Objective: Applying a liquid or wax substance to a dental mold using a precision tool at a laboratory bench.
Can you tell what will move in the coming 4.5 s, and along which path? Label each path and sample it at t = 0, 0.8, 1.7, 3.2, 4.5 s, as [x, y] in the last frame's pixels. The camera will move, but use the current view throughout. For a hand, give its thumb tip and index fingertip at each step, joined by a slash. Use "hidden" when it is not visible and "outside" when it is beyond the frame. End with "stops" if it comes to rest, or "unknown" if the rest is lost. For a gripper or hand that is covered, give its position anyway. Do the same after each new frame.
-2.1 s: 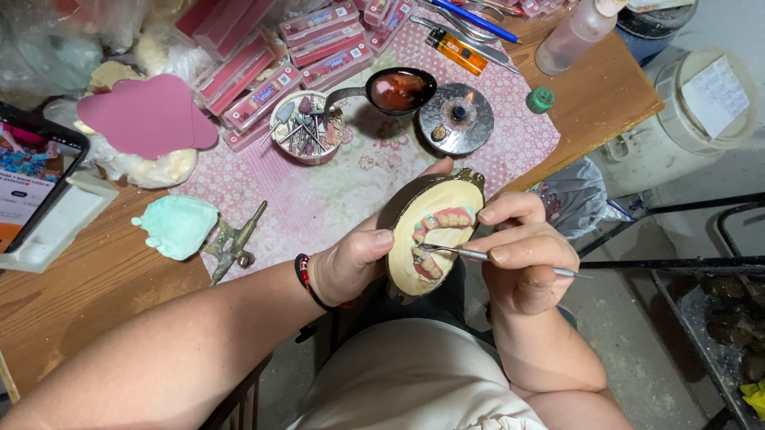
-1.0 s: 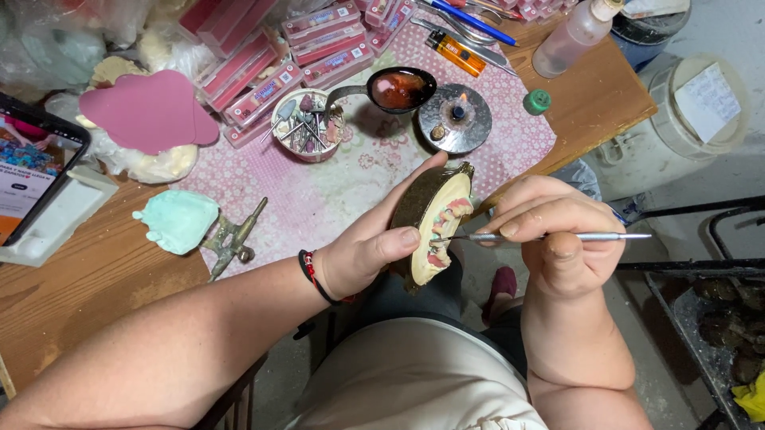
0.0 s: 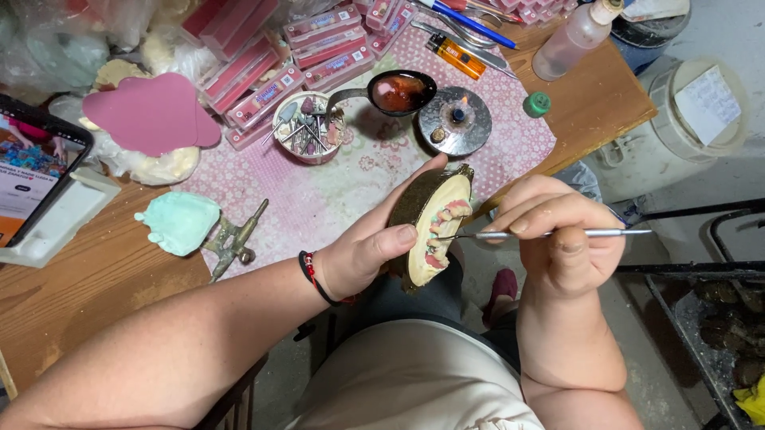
slim metal wax carving tool: [541, 234] [550, 210] [559, 265] [583, 194] [544, 214]
left hand: [414, 230]/[439, 160] [387, 208]/[443, 170] [382, 199]/[436, 225] [381, 197]/[437, 220] [376, 197]/[432, 199]
right hand: [567, 236]/[520, 231] [584, 273]/[545, 241] [470, 245]/[530, 273] [508, 190]/[543, 212] [553, 207]/[534, 190]

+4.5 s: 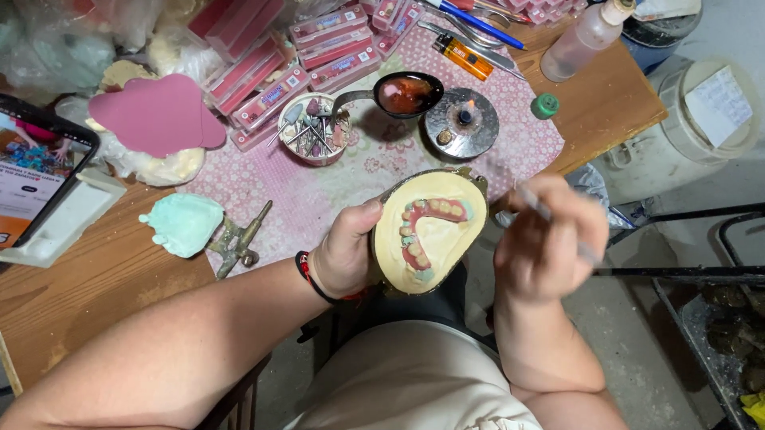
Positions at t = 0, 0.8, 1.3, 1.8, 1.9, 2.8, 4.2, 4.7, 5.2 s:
round metal dental flask with plaster and denture: [429, 231] [431, 236] [432, 235] [431, 219] [428, 215] [418, 219] [428, 225] stops
slim metal wax carving tool: [555, 220] [479, 271] [491, 266] [527, 141] [523, 142] [526, 146] [526, 261] [524, 264] [526, 274]
left hand: [384, 202]/[440, 204] [391, 199]/[439, 208] [388, 198]/[424, 207] [381, 193]/[430, 201] [383, 194]/[431, 194] [391, 201]/[432, 160] [415, 212]/[452, 174] [412, 205]/[450, 168] [408, 208]/[454, 183]
right hand: [564, 213]/[544, 195] [476, 292]/[459, 270] [491, 282]/[476, 265] [520, 136]/[519, 124] [517, 136]/[516, 125] [531, 141]/[520, 129] [539, 278]/[517, 263] [520, 280]/[506, 263] [524, 278]/[511, 271]

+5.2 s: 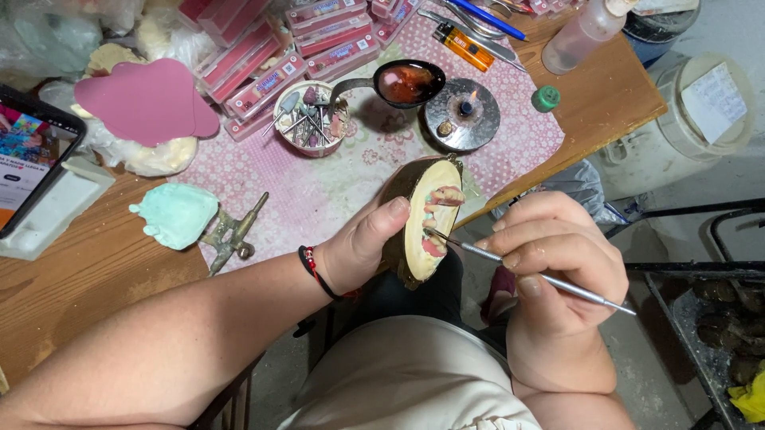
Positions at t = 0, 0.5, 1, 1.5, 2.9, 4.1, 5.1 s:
round metal dental flask with plaster and denture: [427, 220] [431, 224] [430, 222] [430, 225] [432, 232] [432, 237] [433, 230]
slim metal wax carving tool: [528, 270] [530, 249] [526, 263] [528, 248] [503, 231] [521, 256] [533, 246]
left hand: [409, 202]/[455, 177] [402, 198]/[456, 208] [407, 195]/[462, 205] [398, 194]/[457, 209] [414, 196]/[461, 225] [416, 201]/[475, 197] [420, 209]/[472, 172]
right hand: [527, 274]/[513, 267] [533, 254]/[520, 244] [524, 267]/[512, 259] [533, 255]/[521, 248] [523, 233]/[513, 223] [552, 259]/[517, 256] [565, 237]/[521, 240]

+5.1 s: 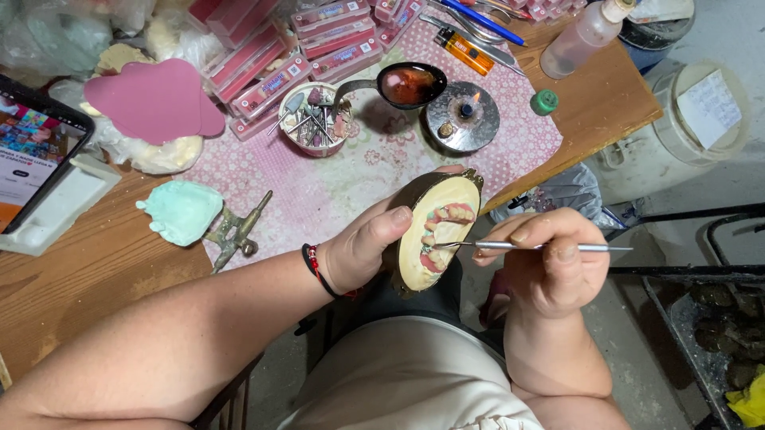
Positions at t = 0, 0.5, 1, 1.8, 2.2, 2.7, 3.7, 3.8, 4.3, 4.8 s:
round metal dental flask with plaster and denture: [434, 231] [440, 234] [438, 233] [421, 222] [420, 213] [419, 205] [415, 195] stops
slim metal wax carving tool: [532, 246] [539, 244] [545, 246] [496, 271] [563, 169] [530, 141] [531, 142] [532, 143] [539, 280] [516, 284]
left hand: [421, 209]/[472, 173] [419, 213]/[459, 174] [420, 219]/[458, 175] [390, 180]/[459, 174] [382, 186]/[435, 143] [401, 229]/[436, 151] [440, 263]/[425, 139] [435, 265]/[421, 146] [417, 254]/[427, 160] [420, 258]/[441, 177]
right hand: [563, 237]/[520, 241] [563, 238]/[521, 243] [553, 241]/[520, 239] [524, 302]/[477, 269] [588, 170]/[565, 148] [540, 139]/[524, 128] [540, 140]/[530, 127] [539, 140]/[529, 128] [550, 295]/[519, 268] [524, 301]/[500, 275]

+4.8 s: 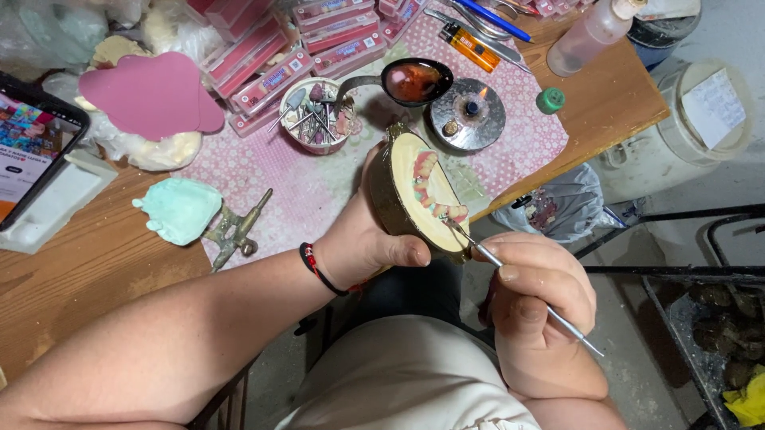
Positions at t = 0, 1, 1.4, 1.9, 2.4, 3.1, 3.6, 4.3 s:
slim metal wax carving tool: [522, 285] [511, 296] [529, 292] [532, 286] [524, 282] [544, 201] [516, 191] [538, 179]
left hand: [426, 259]/[447, 176] [426, 257]/[412, 149] [423, 257]/[416, 152] [422, 261]/[419, 155] [423, 259]/[417, 149] [406, 241]/[424, 147] [418, 242]/[430, 140] [425, 243]/[431, 145]
right hand: [532, 304]/[506, 276] [509, 314]/[493, 282] [535, 310]/[510, 282] [543, 305]/[516, 278] [534, 299]/[508, 279] [550, 201]/[533, 191] [509, 189]/[501, 173] [541, 175]/[524, 167]

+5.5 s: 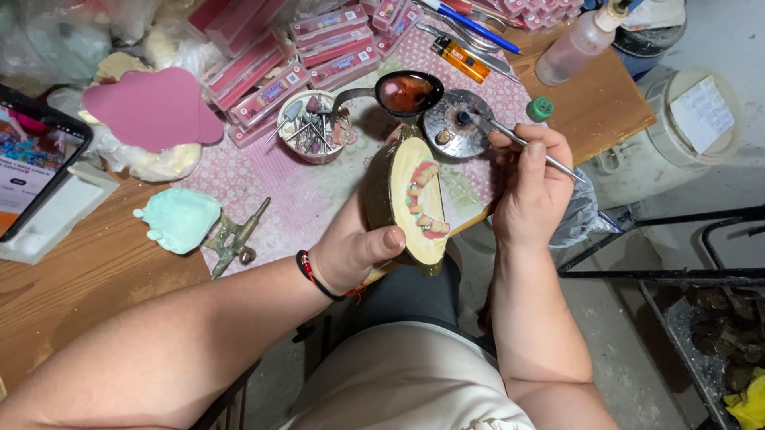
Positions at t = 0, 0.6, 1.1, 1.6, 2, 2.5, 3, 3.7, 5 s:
round metal dental flask with plaster and denture: [410, 199] [413, 206] [419, 211] [431, 229] stops
slim metal wax carving tool: [528, 147] [533, 143] [532, 143] [574, 188] [540, 233] [529, 226] [531, 226] [533, 229] [539, 238]
left hand: [416, 240]/[425, 126] [396, 210]/[425, 141] [393, 199]/[424, 143] [410, 208]/[449, 168] [410, 203]/[448, 164] [410, 198]/[446, 166] [412, 202]/[445, 165] [410, 202]/[446, 166] [410, 196]/[448, 167]
right hand: [535, 142]/[518, 130] [536, 141]/[529, 132] [539, 139]/[529, 131] [605, 185]/[582, 183] [543, 240]/[521, 230] [535, 227]/[512, 220] [537, 228]/[507, 224] [538, 234]/[514, 226] [543, 241]/[522, 232]

